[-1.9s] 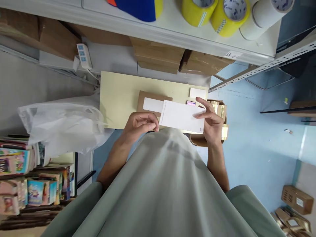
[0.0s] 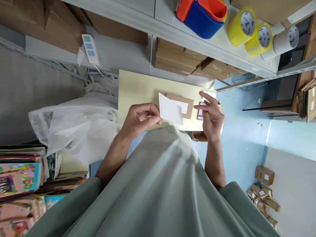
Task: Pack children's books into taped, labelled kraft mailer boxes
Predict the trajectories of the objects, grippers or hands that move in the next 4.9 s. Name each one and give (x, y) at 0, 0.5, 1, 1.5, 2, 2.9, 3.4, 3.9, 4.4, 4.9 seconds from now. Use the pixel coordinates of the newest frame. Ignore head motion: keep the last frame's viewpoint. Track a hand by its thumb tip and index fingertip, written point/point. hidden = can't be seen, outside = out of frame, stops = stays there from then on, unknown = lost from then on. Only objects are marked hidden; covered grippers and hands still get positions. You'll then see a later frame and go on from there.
white adhesive label: (170, 109) (161, 107) (157, 110) (165, 98) (172, 106) (192, 110) (194, 114) (195, 116) (186, 117) (178, 107)
label backing paper: hidden hidden hidden (133, 97) (7, 67) hidden hidden hidden hidden hidden
left hand: (161, 118)/(156, 123) (161, 121)/(160, 123) (157, 122)/(158, 124) (111, 97)/(113, 98) (33, 78)/(8, 77) (191, 112)/(183, 112) (193, 115)/(185, 115) (197, 116)/(188, 116) (183, 115)/(175, 116) (170, 104)/(169, 107)
right hand: (198, 109)/(191, 111) (164, 118)/(163, 118) (163, 119)/(160, 119) (183, 105)/(182, 109) (180, 108)/(180, 112) (185, 121)/(184, 121) (204, 114)/(201, 116) (203, 115)/(200, 118) (194, 116)/(194, 120) (186, 109)/(186, 112)

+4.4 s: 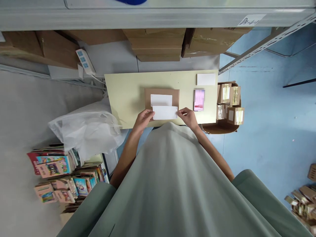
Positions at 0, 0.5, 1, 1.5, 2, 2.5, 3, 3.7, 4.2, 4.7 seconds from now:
white adhesive label: (165, 113) (162, 102) (161, 101) (162, 101) (161, 101) (161, 100) stops
left hand: (158, 112)/(154, 113) (151, 100)/(152, 102) (151, 99)/(152, 102) (151, 99)/(153, 102) (151, 99)/(152, 101) (151, 98)/(152, 101) (151, 99)/(152, 100) (151, 99)/(152, 101) (152, 101)/(151, 101) (153, 106)/(149, 103)
right hand: (175, 111)/(178, 115) (172, 102)/(172, 105) (172, 101)/(172, 104) (172, 101)/(172, 104) (172, 104)/(173, 105) (166, 106)/(167, 106) (157, 95)/(161, 101) (154, 99)/(159, 103) (151, 97)/(158, 102) unknown

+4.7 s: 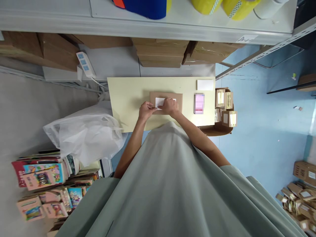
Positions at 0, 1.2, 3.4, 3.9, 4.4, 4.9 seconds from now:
small kraft mailer box: (166, 103) (166, 103) (218, 147) (234, 137) (228, 129) (229, 127)
left hand: (157, 109)/(153, 106) (156, 109)/(151, 106) (215, 147)/(209, 148) (233, 131)/(229, 131) (228, 125)/(224, 123) (229, 129)/(225, 128)

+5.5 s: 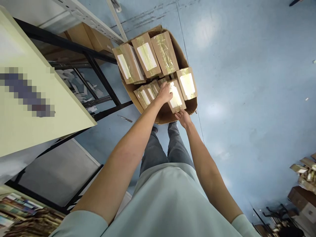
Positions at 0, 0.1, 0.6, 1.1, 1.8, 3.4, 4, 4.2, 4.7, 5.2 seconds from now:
small kraft mailer box: (175, 95) (173, 92) (169, 98) stops
left hand: (172, 94)/(171, 83) (172, 96)/(171, 83) (154, 138)/(153, 127) (45, 219)/(62, 193) outside unknown
right hand: (179, 108)/(179, 107) (178, 106)/(178, 105) (162, 128)/(165, 127) (42, 216)/(60, 196) outside outside outside outside unknown

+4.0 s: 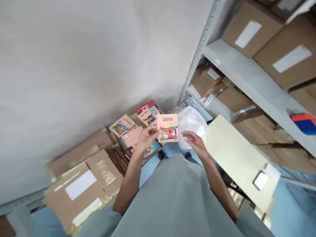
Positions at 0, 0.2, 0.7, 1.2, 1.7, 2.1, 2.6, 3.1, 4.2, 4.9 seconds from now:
small pink children's book: (167, 128) (202, 133) (265, 147) (282, 146) (279, 150) (286, 154) (291, 152) (292, 159) (298, 158) (299, 159)
left hand: (164, 131)/(160, 130) (200, 134)/(193, 132) (265, 148)/(251, 144) (274, 149)/(264, 146) (270, 146)/(258, 141) (276, 151)/(265, 148) (277, 160)/(273, 159) (278, 155)/(263, 147) (282, 157)/(267, 150) (282, 150)/(264, 151)
right hand: (184, 137)/(183, 133) (210, 140)/(208, 134) (269, 155)/(264, 155) (280, 152)/(272, 147) (284, 154)/(272, 150) (285, 157)/(274, 152) (286, 156)/(269, 151) (297, 163)/(278, 157) (291, 163)/(283, 157) (289, 158)/(276, 164)

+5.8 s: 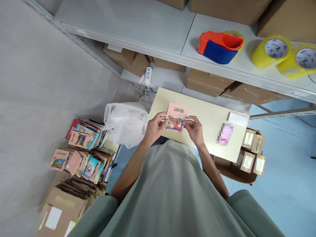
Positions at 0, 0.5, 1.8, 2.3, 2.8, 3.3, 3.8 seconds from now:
small pink children's book: (176, 117) (168, 115) (165, 99) stops
white foam wrapping sheet: hidden hidden (111, 120) (93, 116) (108, 112) (130, 109) (170, 115)
left hand: (169, 121)/(167, 114) (158, 117)/(161, 111) (105, 114)/(107, 112) (82, 109)/(97, 111) (113, 112)/(114, 104) (127, 118)/(131, 108) (131, 112)/(138, 107)
right hand: (182, 122)/(184, 119) (169, 118)/(170, 116) (114, 115)/(122, 112) (91, 115)/(103, 106) (91, 100)/(102, 100) (107, 98)/(119, 99) unknown

